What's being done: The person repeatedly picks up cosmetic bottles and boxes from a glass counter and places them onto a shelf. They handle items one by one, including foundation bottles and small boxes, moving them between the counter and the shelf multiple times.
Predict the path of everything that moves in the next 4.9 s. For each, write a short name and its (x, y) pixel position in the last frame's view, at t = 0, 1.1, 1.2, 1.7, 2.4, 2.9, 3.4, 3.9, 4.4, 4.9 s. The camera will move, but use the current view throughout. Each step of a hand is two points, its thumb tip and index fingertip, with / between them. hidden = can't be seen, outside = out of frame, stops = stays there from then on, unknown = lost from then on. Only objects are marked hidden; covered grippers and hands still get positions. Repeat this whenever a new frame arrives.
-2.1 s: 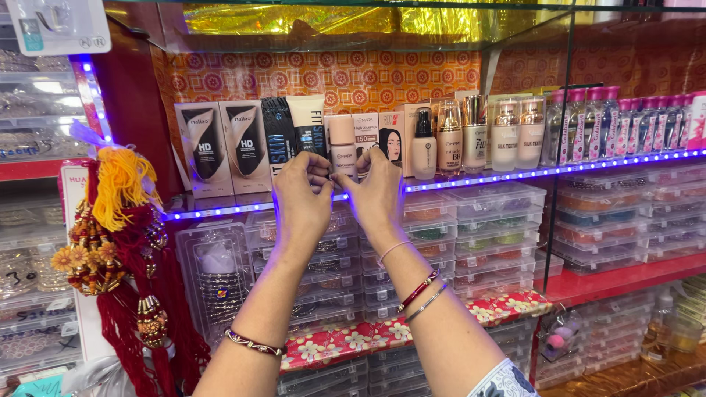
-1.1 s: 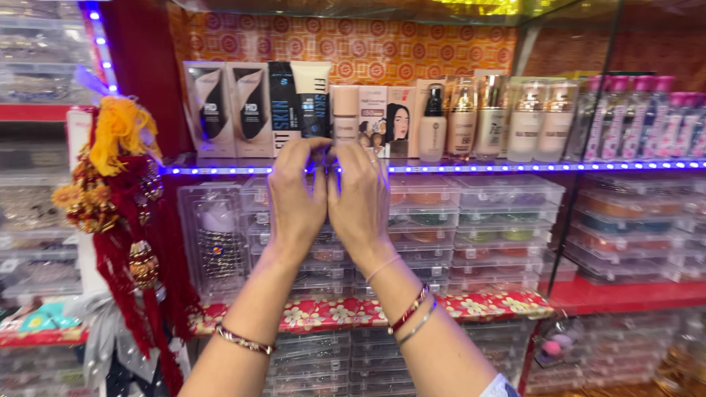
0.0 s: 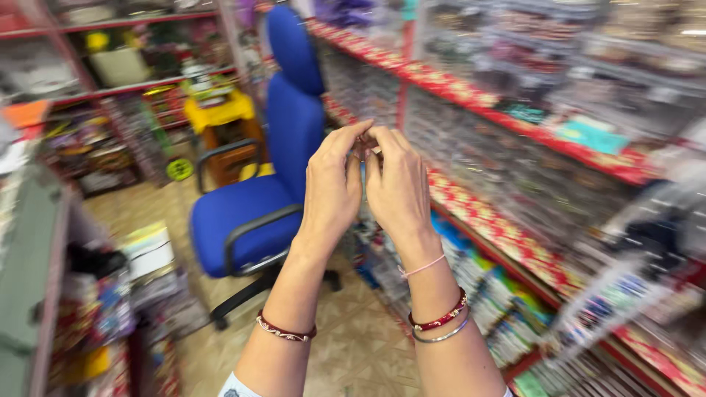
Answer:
left hand: (353, 153)/(365, 120) (20, 200)/outside outside outside outside outside outside outside outside outside
right hand: (370, 150)/(368, 135) (31, 191)/(11, 182) outside outside outside outside outside outside outside outside

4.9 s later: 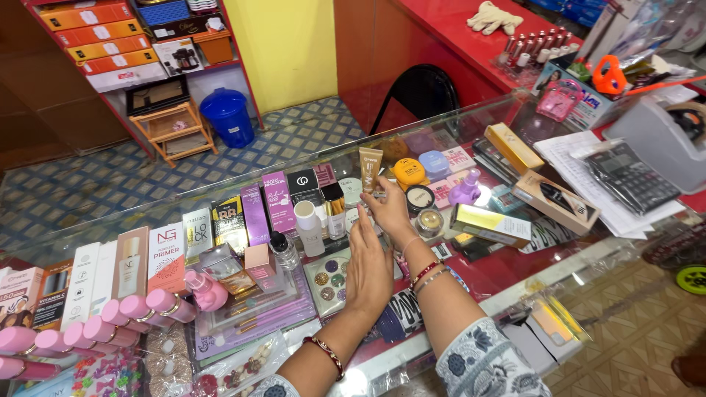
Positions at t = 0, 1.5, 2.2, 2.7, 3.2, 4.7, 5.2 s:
gold cosmetic tube: (370, 170) (384, 230) (280, 321) outside outside outside outside
pink High Coverage foundation box: (18, 300) (18, 300) (18, 300) (18, 300) (18, 300) (16, 295) outside
left hand: (390, 250)/(355, 205) (378, 266)/(374, 233) (278, 363)/(270, 325) outside outside outside outside
right hand: (361, 196)/(366, 185) (377, 254)/(381, 240) (290, 338)/(296, 317) outside outside outside/(24, 249) outside

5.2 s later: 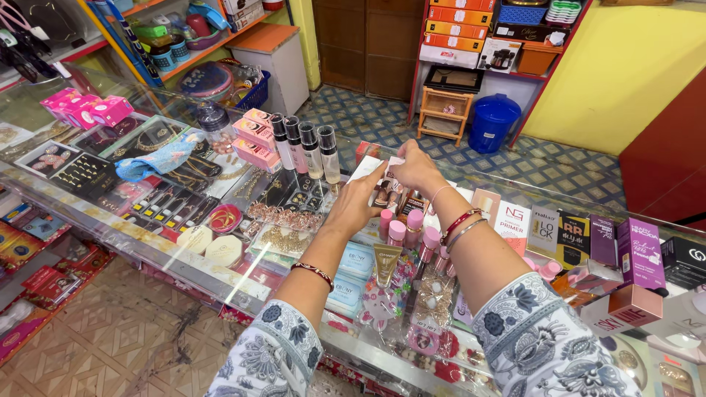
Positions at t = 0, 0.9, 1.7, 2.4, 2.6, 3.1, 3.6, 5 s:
pink High Coverage foundation box: (388, 185) (348, 143) outside hidden hidden hidden hidden hidden
left hand: (383, 212)/(385, 161) (370, 190)/(324, 112) outside unknown
right hand: (392, 171)/(403, 156) (340, 128)/(343, 98) outside unknown

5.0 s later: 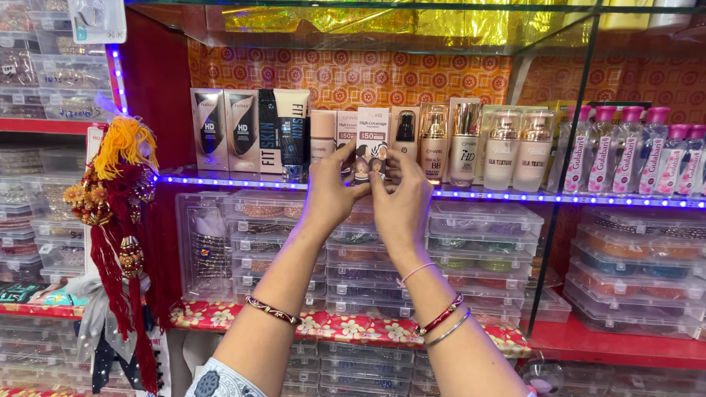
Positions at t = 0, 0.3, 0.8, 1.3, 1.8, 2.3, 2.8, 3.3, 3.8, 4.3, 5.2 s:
pink High Coverage foundation box: (372, 143) (373, 146) (375, 145) (378, 143) (371, 142) (363, 142) (357, 138) stops
beige foundation bottle: (322, 137) (322, 137) (322, 137) (322, 137) (322, 137) (322, 137) (322, 137) (305, 133) (299, 135) (296, 136) (299, 142)
cream and black Fit Skin tube: (292, 132) (292, 132) (292, 132) (292, 132) (292, 132) (292, 132) (292, 132) (305, 122) (315, 124) (305, 129) (305, 130)
left hand: (374, 185)/(357, 137) (368, 181)/(362, 146) (367, 173)/(361, 146) (372, 171)/(371, 148) (363, 174)/(362, 153) (353, 172)/(349, 148) (306, 163)/(262, 126) (295, 156)/(266, 128) (297, 162)/(273, 134) (289, 167)/(275, 149) (287, 169)/(270, 149)
right hand: (372, 172)/(386, 150) (377, 171)/(384, 164) (379, 169)/(386, 168) (384, 168)/(394, 169) (378, 168)/(386, 170) (375, 171)/(379, 168) (332, 171)/(340, 165) (299, 150)/(327, 128) (292, 154)/(314, 136) (299, 157)/(304, 157) (311, 155)/(318, 159)

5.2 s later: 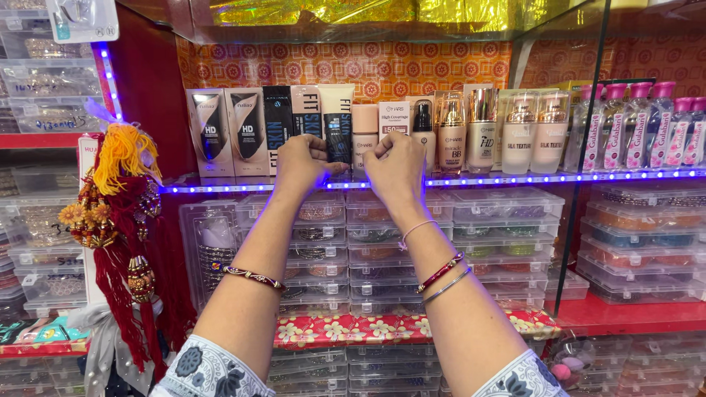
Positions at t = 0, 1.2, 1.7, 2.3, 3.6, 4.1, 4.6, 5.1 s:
left hand: (343, 169)/(323, 149) (191, 279)/(184, 236) unknown
right hand: (373, 152)/(380, 156) (186, 261)/(193, 253) unknown

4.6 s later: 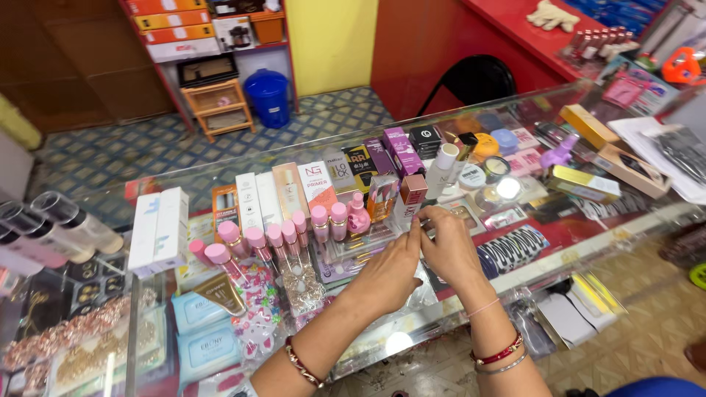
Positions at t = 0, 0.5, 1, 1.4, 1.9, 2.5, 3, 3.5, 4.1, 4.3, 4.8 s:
pink bottle with gold ring: (339, 221) (339, 221) (339, 228) (339, 230) (341, 236) (341, 252) (371, 268) outside outside hidden hidden
left hand: (419, 286)/(411, 218) (344, 238)/(333, 194) (335, 248)/(324, 206) (340, 257)/(332, 212) (344, 265)/(324, 217) (331, 275)/(328, 245) (368, 304)/(366, 266) outside unknown
right hand: (418, 227)/(419, 217) (369, 224)/(365, 198) (343, 234)/(337, 212) (344, 236)/(336, 212) (336, 240)/(334, 217) (325, 263)/(340, 233) (369, 323)/(378, 281) outside unknown

